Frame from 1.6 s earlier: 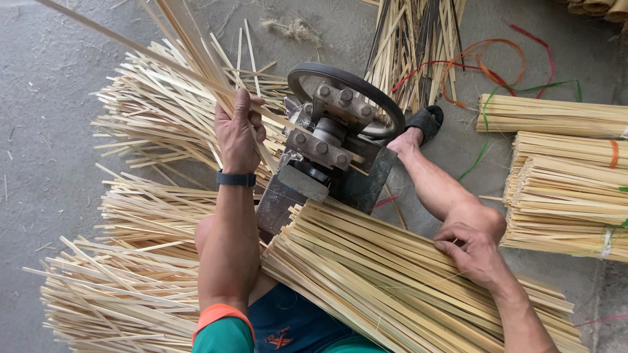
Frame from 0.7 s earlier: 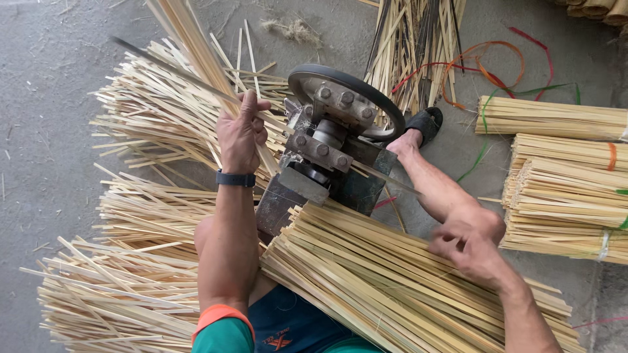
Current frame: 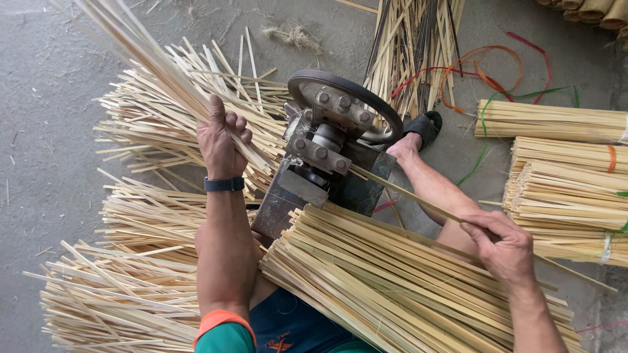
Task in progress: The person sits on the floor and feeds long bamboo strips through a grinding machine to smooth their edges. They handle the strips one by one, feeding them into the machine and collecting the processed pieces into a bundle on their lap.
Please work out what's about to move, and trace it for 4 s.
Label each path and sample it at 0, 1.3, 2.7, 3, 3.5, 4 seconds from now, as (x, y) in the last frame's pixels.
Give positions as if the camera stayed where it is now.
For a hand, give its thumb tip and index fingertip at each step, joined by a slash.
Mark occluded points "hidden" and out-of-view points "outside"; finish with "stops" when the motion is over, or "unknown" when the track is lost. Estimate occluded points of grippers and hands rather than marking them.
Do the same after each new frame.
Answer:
bunch of pale bamboo strips: (175, 80) (159, 79) (149, 82) (176, 85) (195, 76) (192, 93)
long bamboo strip: hidden hidden (464, 246) (492, 233) (271, 128) hidden
left hand: (209, 98)/(217, 106) (203, 100)/(208, 104) (196, 99)/(208, 107) (221, 101)/(218, 95) (240, 98)/(242, 98) (215, 98)/(224, 100)
right hand: (466, 227)/(466, 219) (457, 227)/(459, 219) (465, 250)/(464, 241) (482, 233)/(483, 225) (437, 242)/(439, 236) (470, 242)/(469, 237)

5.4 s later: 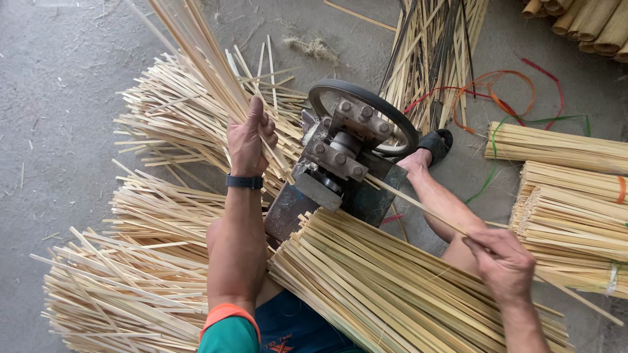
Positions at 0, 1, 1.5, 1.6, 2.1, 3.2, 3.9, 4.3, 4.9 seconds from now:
bunch of pale bamboo strips: (218, 78) (198, 76) (230, 77) (228, 76) (192, 70) (200, 76) (232, 75) (235, 78) (187, 69)
long bamboo strip: hidden (495, 254) (272, 119) (233, 93) hidden hidden hidden hidden hidden
long bamboo strip: hidden hidden hidden hidden hidden hidden (483, 249) (310, 144) hidden
left hand: (254, 101)/(255, 107) (241, 99)/(241, 102) (269, 105)/(269, 105) (268, 107)/(265, 105) (238, 100)/(242, 105) (238, 102)/(242, 105) (280, 114)/(264, 102) (275, 110)/(273, 109) (235, 101)/(243, 108)
right hand: (468, 239)/(471, 232) (472, 247)/(473, 238) (441, 268)/(439, 260) (444, 271)/(442, 266) (483, 247)/(482, 238) (469, 265)/(468, 255) (460, 244)/(464, 234) (446, 257)/(451, 248) (476, 268)/(473, 256)

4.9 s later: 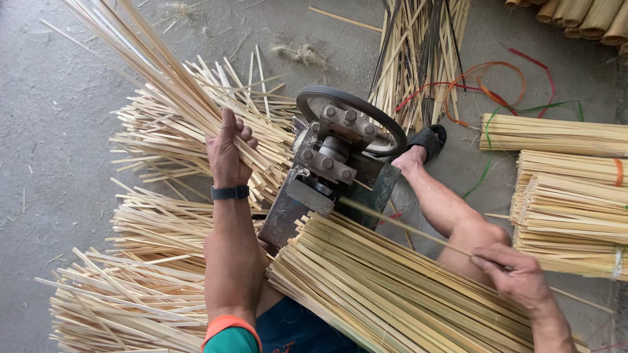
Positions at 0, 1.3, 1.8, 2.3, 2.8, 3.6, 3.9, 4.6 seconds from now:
bunch of pale bamboo strips: (175, 83) (190, 81) (209, 88) (197, 95) (205, 89) (222, 82) (223, 82) (181, 92)
long bamboo strip: hidden (451, 230) (266, 131) hidden hidden hidden hidden hidden
long bamboo strip: hidden hidden hidden hidden hidden (473, 241) (319, 160) hidden
left hand: (223, 111)/(232, 118) (236, 111)/(242, 119) (253, 114)/(257, 114) (229, 111)/(236, 119) (250, 119)/(243, 115) (265, 122)/(257, 116) (263, 121)/(260, 117) (218, 117)/(229, 127)
right hand: (473, 261)/(469, 249) (473, 241)/(471, 232) (430, 263)/(427, 251) (482, 250)/(480, 243) (463, 236)/(467, 228) (444, 230)/(447, 225) (443, 261)/(443, 247) (483, 243)/(483, 238)

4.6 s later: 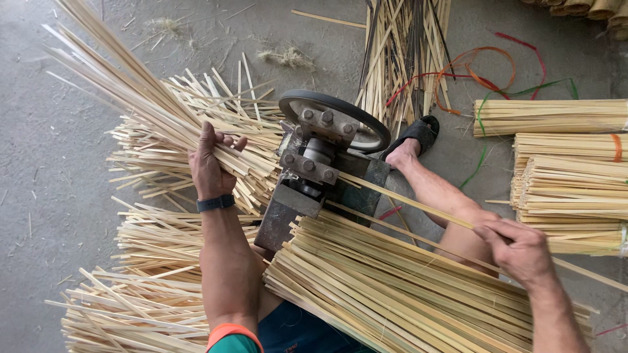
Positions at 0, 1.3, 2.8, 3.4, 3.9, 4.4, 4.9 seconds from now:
bunch of pale bamboo strips: (165, 106) (175, 99) (179, 105) (191, 103) (160, 108) (193, 105) (196, 101)
long bamboo strip: hidden hidden (484, 233) (220, 123) hidden hidden hidden
long bamboo strip: hidden hidden hidden hidden (488, 238) (380, 190) (143, 97)
left hand: (203, 127)/(215, 136) (224, 123)/(221, 118) (227, 124)/(226, 117) (231, 121)/(238, 123) (202, 121)/(211, 125) (232, 128)/(227, 115) (232, 123)/(237, 125)
right hand: (477, 229)/(478, 224) (462, 231)/(459, 224) (461, 231)/(462, 224) (439, 261)/(439, 252) (474, 238)/(474, 226) (445, 221)/(442, 211) (451, 257)/(450, 255)

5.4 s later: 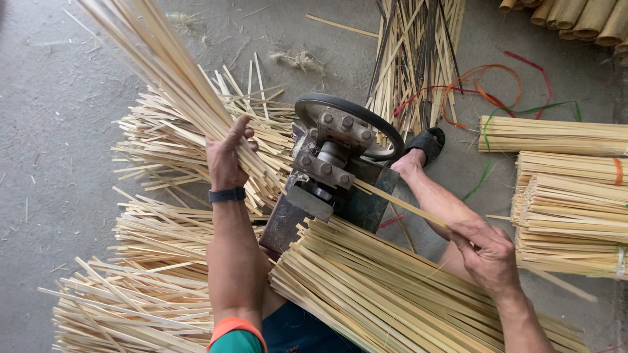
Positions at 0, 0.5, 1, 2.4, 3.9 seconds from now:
bunch of pale bamboo strips: (194, 96) (200, 97) (173, 95) (186, 93) (171, 100)
long bamboo strip: (469, 237) (222, 113) hidden hidden hidden
left hand: (239, 121)/(234, 117) (249, 119)/(251, 118) (220, 116)/(225, 116) (225, 116)/(230, 113) (221, 121)/(221, 118)
right hand: (453, 236)/(452, 226) (442, 269)/(438, 264) (452, 269)/(451, 263) (488, 252)/(491, 238) (466, 273)/(463, 268)

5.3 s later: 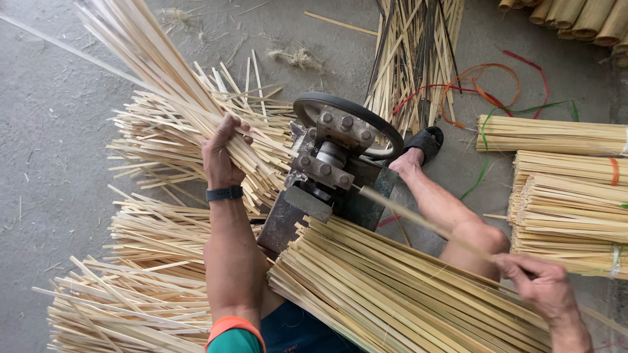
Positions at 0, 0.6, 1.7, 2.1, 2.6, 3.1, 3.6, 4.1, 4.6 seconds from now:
bunch of pale bamboo strips: (191, 96) (196, 96) (197, 98) (202, 93) (128, 173) (58, 334) hidden hidden hidden
long bamboo strip: (493, 259) (398, 202) hidden hidden hidden hidden hidden hidden hidden
long bamboo strip: hidden hidden (448, 226) (242, 122) hidden hidden hidden hidden hidden
long bamboo strip: hidden hidden hidden hidden hidden hidden hidden (435, 239) (479, 238)
left hand: (225, 118)/(230, 119) (244, 124)/(242, 113) (242, 120)/(237, 116) (254, 121)/(248, 116) (167, 167)/(160, 163) (147, 312)/(135, 318) (180, 307)/(144, 333) (238, 170)/(217, 159) (268, 125)/(265, 119)
right hand: (497, 260)/(494, 255) (462, 238)/(461, 227) (456, 234)/(455, 224) (431, 253)/(431, 242) (347, 271)/(343, 255) (254, 340)/(245, 326) (385, 235)/(384, 214) (436, 245)/(437, 237) (439, 220)/(442, 207)

